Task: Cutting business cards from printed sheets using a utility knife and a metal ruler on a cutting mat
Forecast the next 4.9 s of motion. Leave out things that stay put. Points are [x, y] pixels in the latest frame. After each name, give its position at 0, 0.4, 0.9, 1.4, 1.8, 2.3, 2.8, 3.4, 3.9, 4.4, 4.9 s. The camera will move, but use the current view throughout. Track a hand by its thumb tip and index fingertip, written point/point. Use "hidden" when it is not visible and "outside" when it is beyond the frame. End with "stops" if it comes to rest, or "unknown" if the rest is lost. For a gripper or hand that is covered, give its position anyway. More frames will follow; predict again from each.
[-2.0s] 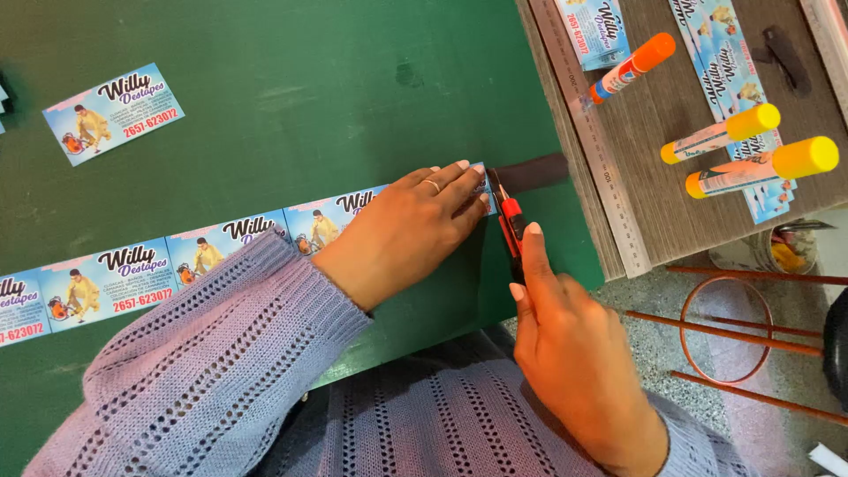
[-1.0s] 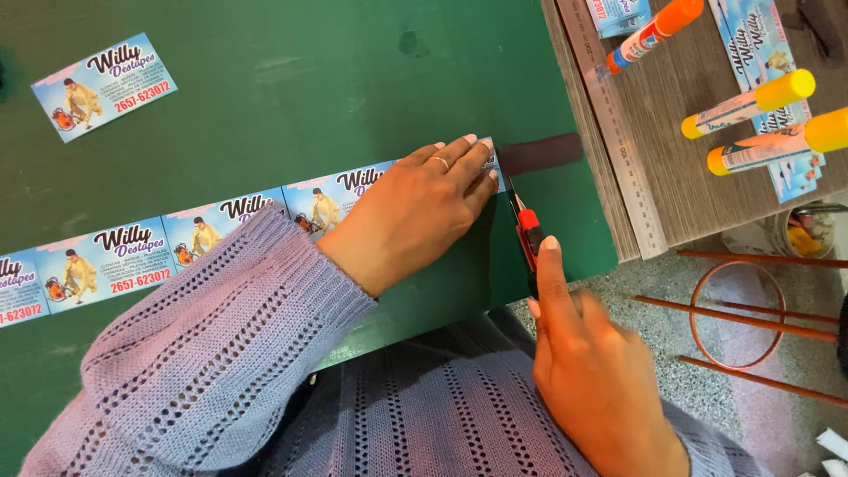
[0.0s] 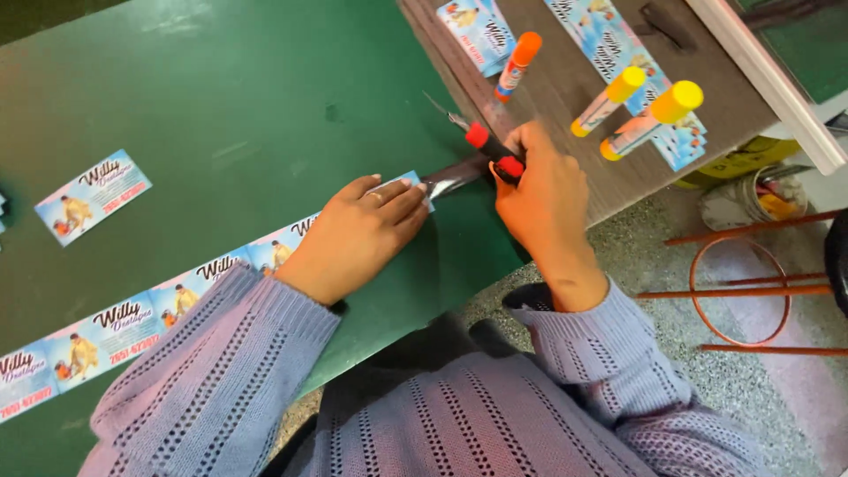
red and black utility knife: [488, 143] [712, 153] [838, 94] [752, 226] [592, 187] [589, 199] [576, 208] [382, 263] [371, 248] [367, 253] [366, 254]
dark brown strip piece: [457, 175] [581, 167] [730, 119] [728, 111] hidden hidden hidden hidden hidden hidden hidden
left hand: [410, 219]/[421, 211] [405, 223]/[424, 210] [408, 229]/[431, 215] [480, 423]/[480, 371] [391, 471]/[395, 416] [253, 460]/[238, 420] outside/[49, 445] [255, 309]/[270, 280] [315, 253]/[333, 230] stops
right hand: [496, 168]/[511, 157] [655, 162]/[689, 156] [768, 123]/[798, 118] [727, 193]/[719, 216] [589, 231]/[599, 173] [592, 231]/[590, 170] [560, 242]/[570, 219] [390, 309]/[400, 243] [392, 300]/[385, 241] [388, 308]/[381, 248] [381, 317]/[376, 254]

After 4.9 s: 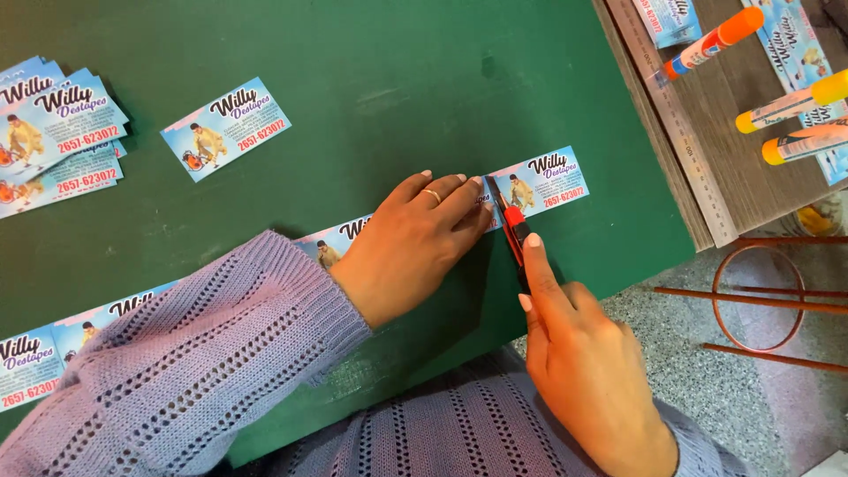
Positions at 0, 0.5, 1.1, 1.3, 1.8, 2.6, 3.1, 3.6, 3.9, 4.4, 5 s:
red and black utility knife: [517, 238] [517, 241] [524, 257] [526, 262] [579, 290] [703, 280] [541, 267] [483, 263] [474, 261] [477, 263] [489, 287]
long printed strip of business cards: [305, 250] [305, 250] [305, 250] [305, 250] [305, 250] [305, 250] [273, 284] [240, 290] stops
left hand: [465, 231]/[484, 208] [470, 226]/[482, 206] [472, 225]/[483, 205] [473, 223]/[484, 207] [478, 229]/[486, 215] [419, 301]/[426, 221] [421, 339]/[399, 250] [431, 238]/[430, 232] [431, 241]/[431, 226] [429, 242]/[426, 234] [431, 241]/[429, 227]
right hand: [526, 308]/[531, 241] [528, 318]/[530, 252] [535, 332]/[538, 271] [539, 338]/[541, 277] [602, 358]/[618, 292] [683, 324]/[734, 271] [554, 321]/[568, 252] [504, 324]/[501, 257] [488, 330]/[490, 258] [492, 340]/[488, 269] [504, 368]/[502, 300]

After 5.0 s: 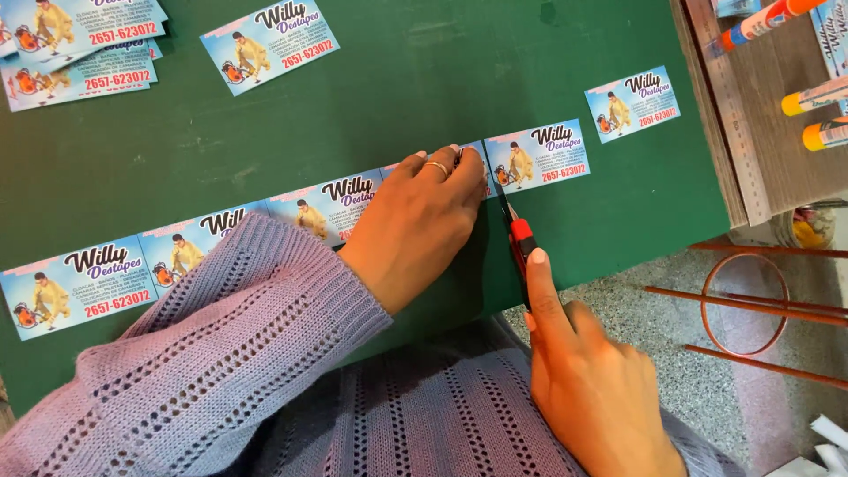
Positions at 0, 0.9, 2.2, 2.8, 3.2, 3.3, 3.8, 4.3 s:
red and black utility knife: [523, 244] [735, 236] [539, 233] [501, 228] [496, 228] [494, 229] [497, 239] [505, 263]
long printed strip of business cards: [269, 216] [269, 216] [343, 217] stops
blue Willy business card: [537, 156] [608, 246] [682, 166] stops
left hand: [473, 189]/[470, 176] [546, 361]/[578, 279] [453, 210]/[459, 202] [449, 215]/[458, 189] stops
right hand: [530, 326]/[537, 257] [659, 251]/[680, 256] [545, 291]/[570, 215] [509, 306]/[523, 231] [499, 315]/[512, 239] [498, 315]/[511, 239] [501, 325]/[513, 250] [513, 344]/[522, 275]

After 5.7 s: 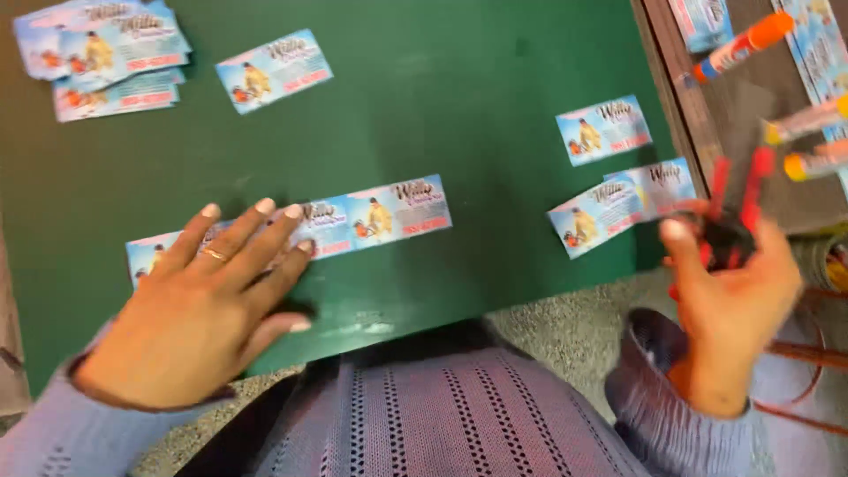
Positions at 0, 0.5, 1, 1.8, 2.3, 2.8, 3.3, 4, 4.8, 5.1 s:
red and black utility knife: [733, 205] [484, 257] [408, 248] [416, 250] [425, 266] [448, 308] [597, 267] [498, 244] [381, 257] [386, 262]
long printed strip of business cards: [302, 232] [356, 220] [333, 218] [333, 218] [333, 218] [333, 218] [333, 218] [348, 218] stops
blue Willy business card: hidden hidden hidden hidden [438, 194] [438, 194] [475, 169] [514, 153] stops
left hand: [307, 327]/[312, 257] [358, 301]/[361, 225] [364, 250]/[370, 225] [362, 251]/[372, 219] [361, 245]/[370, 215] [355, 248]/[372, 224] [476, 302]/[457, 202] [353, 340]/[319, 246] [350, 284]/[340, 230] [348, 287]/[339, 228]
right hand: [670, 227]/[704, 209] [491, 307]/[512, 243] [422, 310]/[424, 246] [431, 335]/[425, 263] [442, 351]/[431, 278] [472, 379]/[472, 309] [587, 306]/[635, 254] [499, 288]/[530, 217] [405, 325]/[390, 263] [406, 338]/[391, 273]

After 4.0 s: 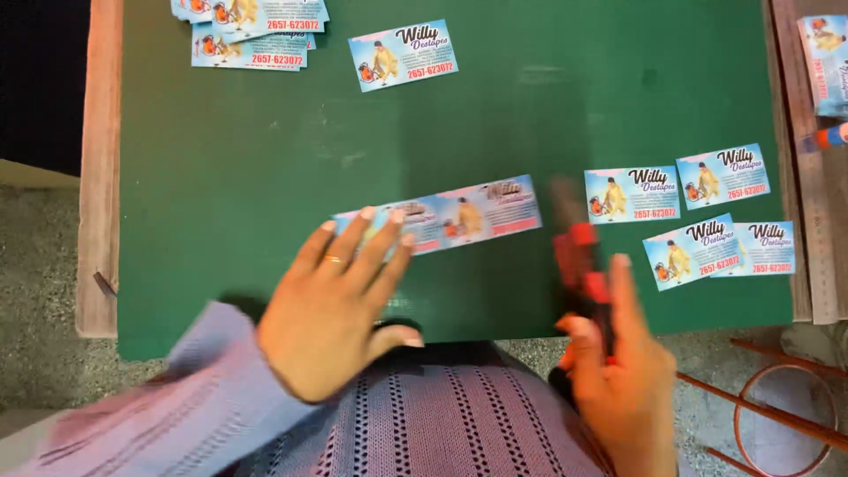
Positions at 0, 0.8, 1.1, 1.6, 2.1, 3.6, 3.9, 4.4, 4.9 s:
red and black utility knife: [583, 278] [461, 264] [461, 269] [477, 306] [625, 345] [635, 302] [498, 236] [594, 208] [596, 271]
blue Willy business card: [403, 56] [403, 56] [403, 56] [403, 56] [403, 56] [252, 103] [244, 103] stops
blue Willy business card: hidden hidden hidden [499, 213] [499, 213] [499, 213] [498, 211] [565, 199] [560, 199]
blue Willy business card: hidden hidden hidden [407, 237] [407, 237] [407, 237] [407, 237] [374, 262] [360, 225]
left hand: [420, 341]/[408, 243] [429, 286]/[432, 231] [426, 289]/[431, 230] [426, 287]/[432, 230] [372, 233]/[390, 215] [261, 164]/[241, 100] [347, 292]/[374, 236] [346, 313]/[363, 273] [308, 243]/[342, 215]
right hand: [578, 323]/[622, 258] [477, 339]/[477, 276] [472, 350]/[472, 284] [495, 384]/[491, 324] [591, 384]/[648, 330] [600, 330]/[624, 319] [494, 281]/[494, 250] [567, 259]/[572, 218] [565, 310]/[585, 302]

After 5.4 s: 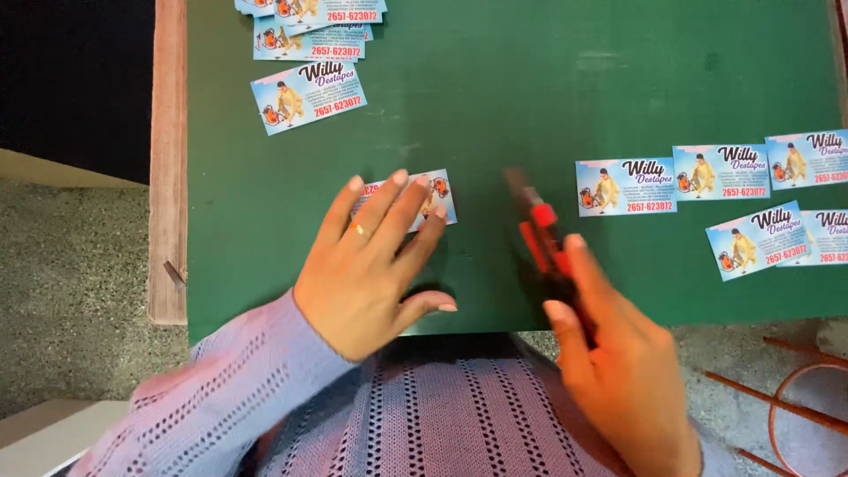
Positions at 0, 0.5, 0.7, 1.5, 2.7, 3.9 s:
red and black utility knife: [547, 249] [482, 236] [477, 239] [502, 293] [610, 260] [610, 260]
left hand: [462, 307]/[435, 216] [465, 313]/[432, 210] [467, 314]/[434, 207] [465, 315]/[427, 207] [454, 338]/[479, 320] [814, 452]/[815, 437]
right hand: [559, 311]/[579, 243] [502, 301]/[507, 236] [495, 311]/[499, 243] [534, 361]/[529, 297] [485, 338]/[487, 317] [844, 457]/[827, 446]

